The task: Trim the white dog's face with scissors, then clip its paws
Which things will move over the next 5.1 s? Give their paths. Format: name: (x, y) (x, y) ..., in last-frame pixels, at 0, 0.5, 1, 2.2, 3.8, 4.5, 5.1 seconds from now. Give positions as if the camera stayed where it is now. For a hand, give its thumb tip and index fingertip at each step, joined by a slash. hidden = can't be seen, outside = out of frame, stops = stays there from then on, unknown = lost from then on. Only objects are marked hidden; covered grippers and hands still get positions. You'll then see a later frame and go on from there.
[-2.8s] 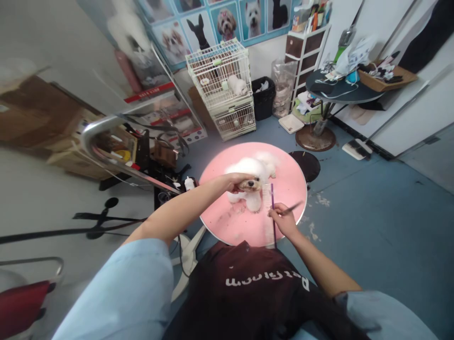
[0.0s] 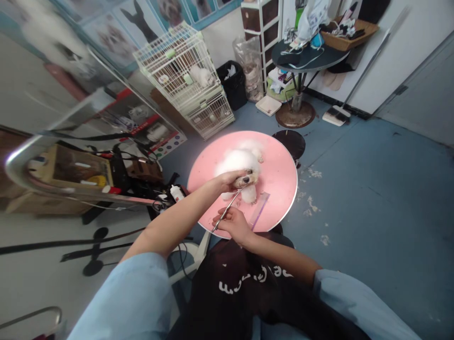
silver grooming scissors: (226, 211) (227, 209) (228, 209) (233, 207) (245, 206) (258, 216) (267, 209)
purple grooming comb: (259, 210) (259, 210) (259, 210) (259, 210) (259, 210) (249, 220) (262, 187)
small white dog: (241, 169) (240, 169) (240, 168) (240, 167) (238, 167) (236, 164) (234, 163)
left hand: (250, 174)/(248, 176) (247, 175)/(246, 176) (249, 174)/(247, 175) (244, 175)/(246, 173) (241, 176)/(241, 173) unknown
right hand: (213, 224)/(220, 214) (212, 230)/(218, 219) (215, 226)/(220, 215) (224, 218)/(228, 208) (241, 222)/(240, 212) (261, 209)/(260, 203) (267, 198)/(263, 189)

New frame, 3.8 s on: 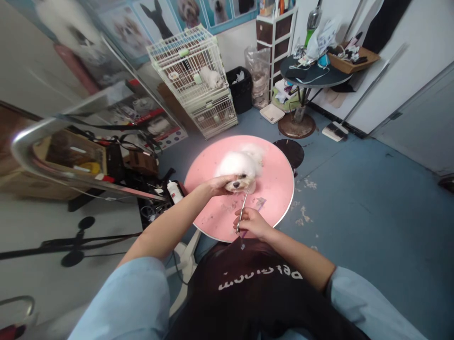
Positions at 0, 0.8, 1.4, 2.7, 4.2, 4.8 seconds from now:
silver grooming scissors: (242, 210) (252, 221) (262, 215) (242, 216) (249, 183) (250, 183)
purple grooming comb: (258, 206) (244, 224) (261, 193) (235, 194) (260, 199) (260, 199)
right hand: (236, 225)/(236, 215) (255, 214)/(255, 208) (264, 204)/(260, 195) (243, 207)/(242, 212) (248, 193)/(246, 188) (251, 190)/(247, 186)

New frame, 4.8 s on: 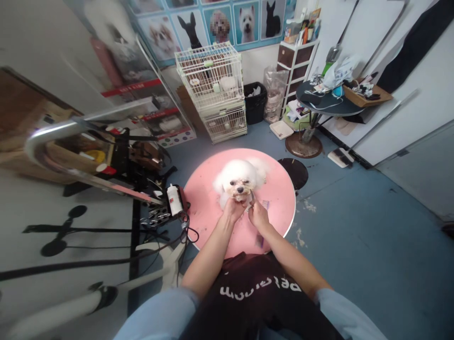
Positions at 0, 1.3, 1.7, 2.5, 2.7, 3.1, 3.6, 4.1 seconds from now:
silver grooming scissors: (252, 200) (253, 212) (253, 209) (256, 217) (247, 207) (242, 204) (246, 201) (252, 199)
right hand: (251, 208)/(249, 203) (246, 224)/(246, 218) (253, 225)/(251, 220) (245, 229)/(250, 222) (239, 215)/(245, 207) (234, 210)/(242, 202) (237, 210)/(243, 202) (245, 210)/(249, 202)

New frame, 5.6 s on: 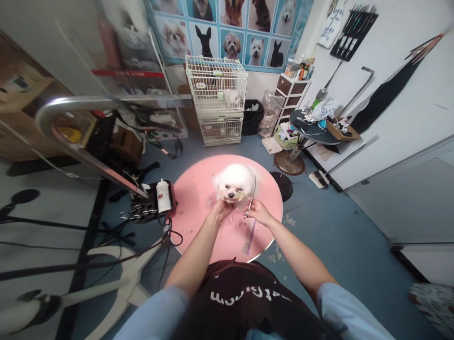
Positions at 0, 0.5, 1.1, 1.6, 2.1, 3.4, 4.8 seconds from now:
silver grooming scissors: (251, 198) (250, 199) (255, 213) (232, 240) (241, 228) (233, 217) (255, 166)
left hand: (234, 194)/(232, 192) (232, 194)/(230, 192) (237, 200)/(234, 198) (231, 192)/(232, 199) (236, 197)/(241, 203) (233, 196)/(236, 202) (233, 196)/(236, 204)
right hand: (244, 214)/(247, 205) (243, 214)/(245, 205) (242, 219)/(246, 220) (227, 248)/(231, 245) (244, 235)/(238, 230) (234, 222)/(231, 217) (272, 174)/(266, 172)

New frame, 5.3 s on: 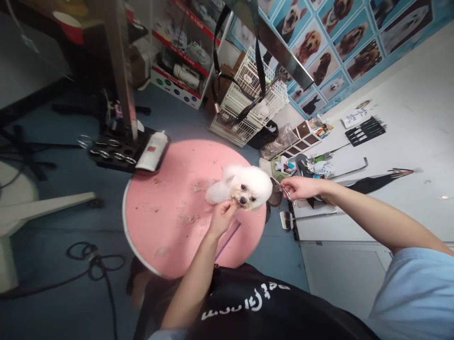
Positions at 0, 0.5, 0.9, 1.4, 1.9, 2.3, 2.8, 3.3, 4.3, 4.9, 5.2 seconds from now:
silver grooming scissors: (281, 185) (283, 179) (281, 174) (279, 175) (275, 172) (273, 169) (266, 215) (265, 210) (265, 207) (259, 210) (252, 213)
left hand: (239, 203)/(237, 211) (237, 206)/(236, 214) (238, 207)/(239, 213) (238, 208)/(240, 214) (239, 209)/(239, 216) (232, 205)/(234, 209) (233, 197)/(228, 206) stops
right hand: (291, 201)/(284, 195) (299, 193)/(294, 187) (297, 187)/(293, 181) (294, 188)/(291, 182) (292, 184)/(289, 179) (291, 180)/(289, 176) (250, 230)/(257, 225) (256, 227)/(259, 222) (253, 224)/(258, 217) (243, 221)/(250, 216) (236, 219)/(245, 215)

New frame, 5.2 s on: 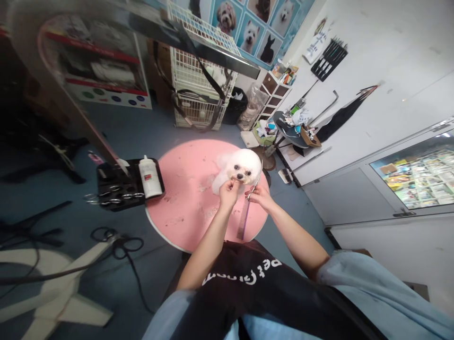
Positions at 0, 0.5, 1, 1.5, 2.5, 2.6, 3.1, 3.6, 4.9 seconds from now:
silver grooming scissors: (255, 186) (254, 184) (259, 182) (259, 183) (258, 184) (259, 182) (266, 176) (263, 177) (263, 161)
right hand: (245, 196)/(251, 190) (245, 198)/(250, 190) (255, 198)/(257, 191) (254, 198)/(256, 191) (249, 198)/(253, 191) (253, 197)/(256, 190) (269, 191)/(266, 184) (264, 192)/(263, 185) (279, 175)/(275, 171)

